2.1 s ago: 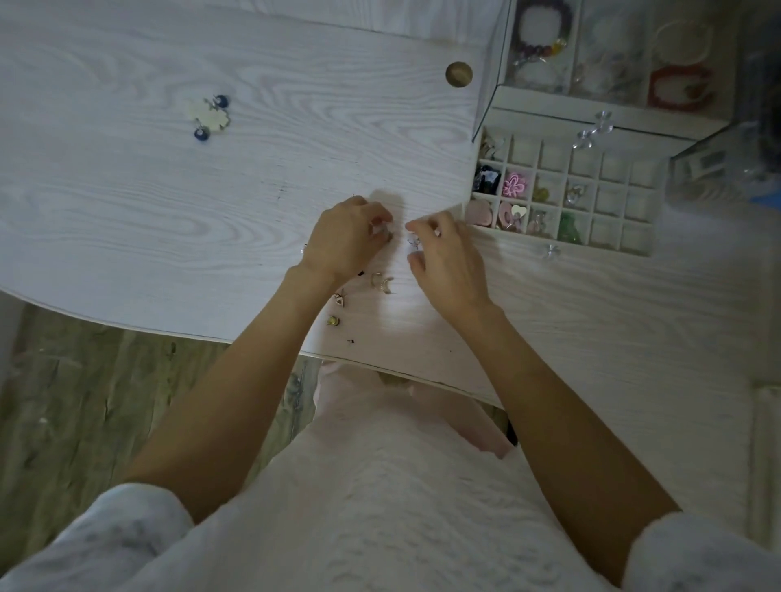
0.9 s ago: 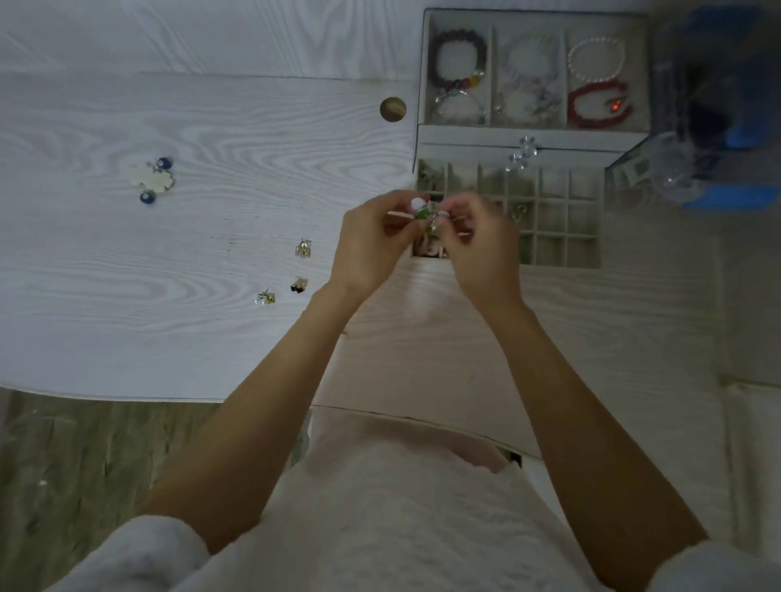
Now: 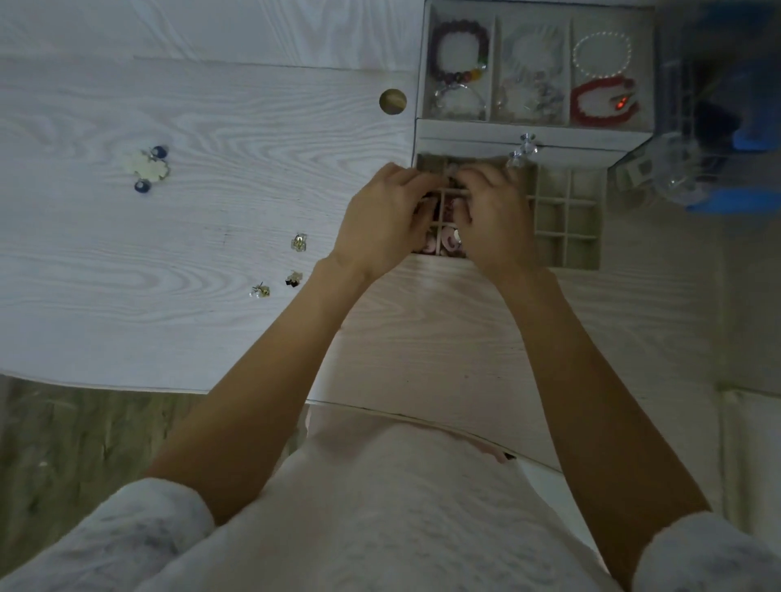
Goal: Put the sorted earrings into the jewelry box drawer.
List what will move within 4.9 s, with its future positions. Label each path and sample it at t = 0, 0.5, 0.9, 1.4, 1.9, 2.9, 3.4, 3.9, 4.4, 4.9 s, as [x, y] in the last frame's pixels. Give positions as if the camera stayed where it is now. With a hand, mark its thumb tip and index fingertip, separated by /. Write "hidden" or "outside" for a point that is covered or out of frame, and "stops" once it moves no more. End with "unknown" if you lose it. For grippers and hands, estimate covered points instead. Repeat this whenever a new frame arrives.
gold openwork earrings: [299, 243] [299, 243] [302, 245] [326, 248] [344, 232] [488, 180] stops
small black and gold earrings: [293, 278] [293, 278] [293, 278] [293, 278] [293, 278] [293, 278] [293, 278] [293, 278] [312, 264] [512, 201]
left hand: [427, 199]/[442, 179] [247, 308]/[233, 274] [263, 300]/[253, 270] [297, 239]/[304, 235] [336, 239]/[340, 232] [471, 189]/[487, 170] [297, 276]/[303, 262] [285, 286]/[284, 263] [304, 267]/[307, 263] [499, 206]/[507, 195]
right hand: [465, 195]/[460, 168] [326, 260]/[312, 242] [314, 250]/[297, 234] [319, 251]/[320, 232] [349, 237]/[341, 223] [498, 198]/[490, 157] [382, 293]/[368, 282] [305, 290]/[305, 276] [321, 271]/[314, 259] [511, 206]/[515, 195]

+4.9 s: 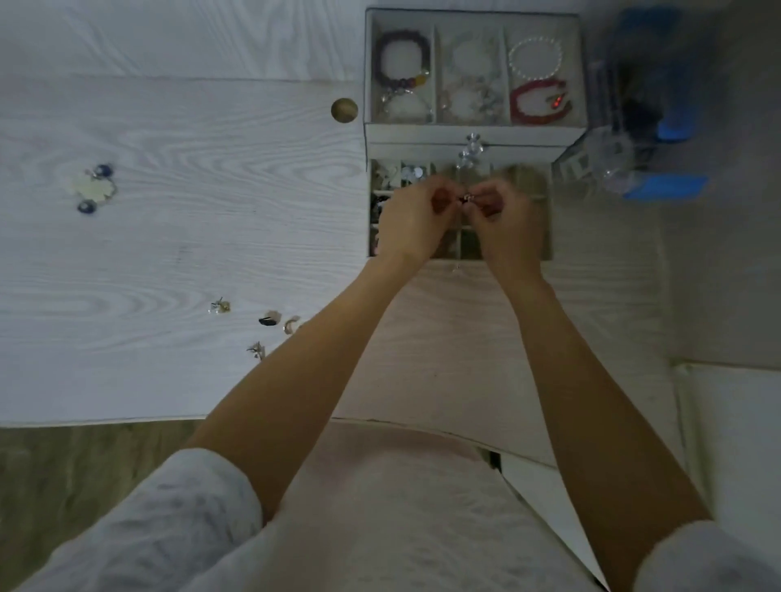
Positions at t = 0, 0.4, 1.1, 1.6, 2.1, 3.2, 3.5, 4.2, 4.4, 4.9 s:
small black and gold earrings: [465, 199] [479, 180] [468, 186] stops
black oval earrings: [269, 319] [269, 319] [269, 319] [267, 309] [282, 288] [499, 185] stops
gold crescent earrings: [292, 325] [292, 325] [292, 325] [292, 325] [292, 325] [292, 325] [294, 325] [299, 325] [305, 324] [411, 300]
left hand: [453, 205]/[460, 194] [453, 204]/[467, 179] [220, 325]/[223, 306] [252, 308]/[257, 309] [272, 295]/[275, 292] [464, 205]/[467, 200] [360, 269]/[370, 254] [282, 342]/[280, 318] [293, 326]/[293, 318] [406, 310]/[404, 288]
right hand: [464, 204]/[467, 193] [483, 187]/[477, 172] [306, 314]/[296, 298] [282, 304]/[270, 300] [291, 286]/[286, 280] [513, 202]/[503, 192] [427, 298]/[411, 285] [292, 331]/[295, 313] [296, 329]/[302, 314] [414, 314]/[412, 288]

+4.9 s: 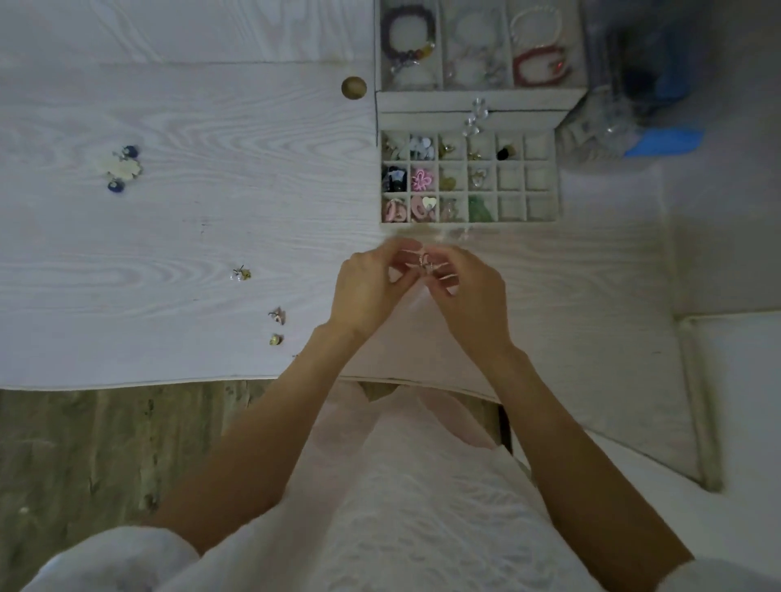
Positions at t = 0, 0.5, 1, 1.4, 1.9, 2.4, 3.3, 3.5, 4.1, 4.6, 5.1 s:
gold crescent earrings: [423, 261] [507, 179] stops
triangular stud earrings: [277, 315] [277, 315] [277, 315] [277, 315] [277, 315] [288, 289] [291, 290] [294, 292] [376, 286] [548, 205] [543, 205]
round gold stud earrings: [276, 339] [276, 339] [276, 339] [276, 339] [276, 339] [276, 339] [276, 339] [274, 333] [345, 281] [516, 209] [511, 209]
left hand: [419, 270]/[417, 250] [496, 182]/[500, 166] [500, 176]/[498, 165] [463, 209]/[461, 208] [264, 344]/[246, 317] [236, 298]/[221, 280] [285, 342]/[271, 322] [276, 334]/[278, 330] [341, 288]/[344, 277] [510, 211]/[514, 210] [499, 217]/[497, 218]
right hand: [427, 273]/[425, 249] [508, 192]/[513, 171] [511, 189]/[507, 164] [508, 210]/[498, 200] [314, 315]/[298, 296] [285, 294]/[277, 288] [289, 294]/[287, 285] [290, 295]/[293, 289] [377, 288]/[383, 290] [547, 212]/[548, 209] [547, 203]/[547, 206]

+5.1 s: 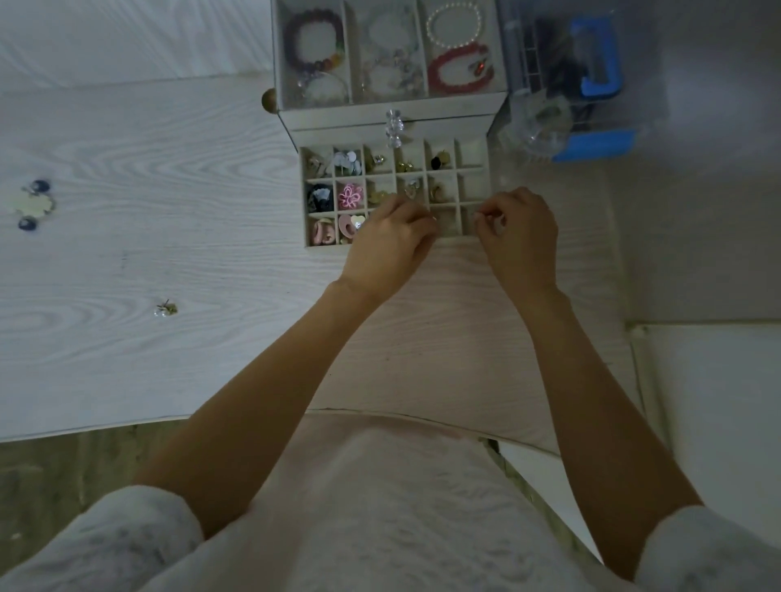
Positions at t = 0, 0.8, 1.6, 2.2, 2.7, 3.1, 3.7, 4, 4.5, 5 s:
gold and pearl earrings: [165, 309] [165, 309] [230, 300] [461, 193] [467, 185] hidden hidden hidden [468, 195] [468, 195]
cream flower earring with blue bead: [27, 212] [27, 212] [27, 212] [27, 212] [27, 212] [27, 212] [38, 221] [77, 232] [222, 244] [419, 184]
cream flower earring with blue bead: [40, 197] [40, 197] [40, 197] [40, 197] [40, 197] [40, 197] [51, 207] [97, 224] [302, 246] [470, 163]
left hand: [430, 233]/[430, 233] [173, 317]/[184, 305] [208, 298]/[223, 296] [309, 232]/[303, 217] [305, 232]/[303, 225] [84, 253]/[93, 237] [52, 227]/[37, 187] [75, 233]/[81, 223] [220, 248]/[217, 239] [423, 182]/[419, 164]
right hand: [480, 215]/[482, 217] [263, 303]/[253, 297] [227, 298]/[236, 296] [456, 197]/[457, 188] [469, 189]/[467, 185] [200, 252]/[193, 239] [47, 217]/[38, 198] [97, 230]/[90, 216] [295, 246]/[295, 240] [477, 162]/[479, 151]

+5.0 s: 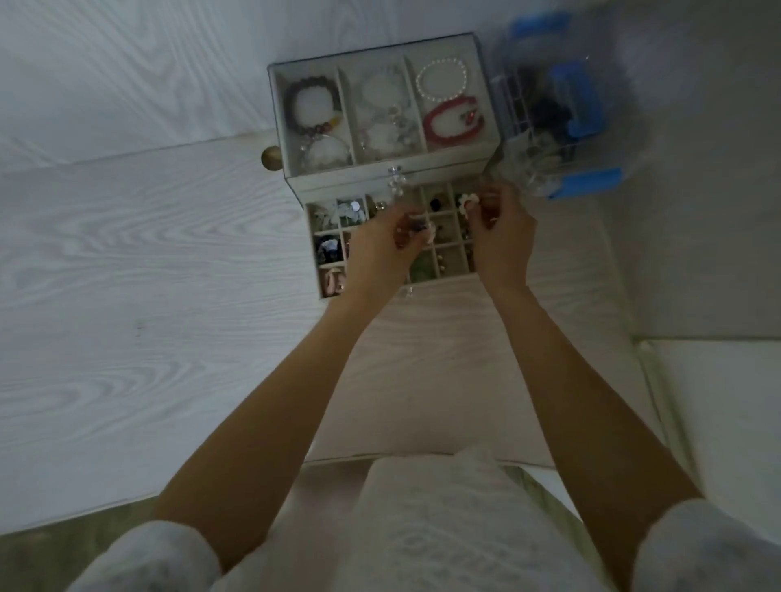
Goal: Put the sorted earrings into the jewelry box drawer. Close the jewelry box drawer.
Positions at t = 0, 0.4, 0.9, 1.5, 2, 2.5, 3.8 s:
cream flower earring with blue bead: [423, 228] [442, 203] [463, 196] [467, 190] [464, 194] [464, 194] hidden
jewelry box drawer with compartments: [397, 238] [397, 238] [397, 238] [397, 238] [397, 238] [397, 238] [395, 200]
left hand: [429, 228]/[422, 211] [444, 204]/[441, 190] [453, 212]/[456, 182] [444, 219]/[458, 199] [433, 222]/[451, 210] [378, 286]/[375, 265] [321, 235]/[286, 184]
right hand: [476, 203]/[477, 192] [474, 211]/[477, 183] [475, 231]/[474, 209] [476, 223]/[473, 200] [471, 221]/[468, 202] [472, 296]/[460, 268] [425, 240]/[422, 219]

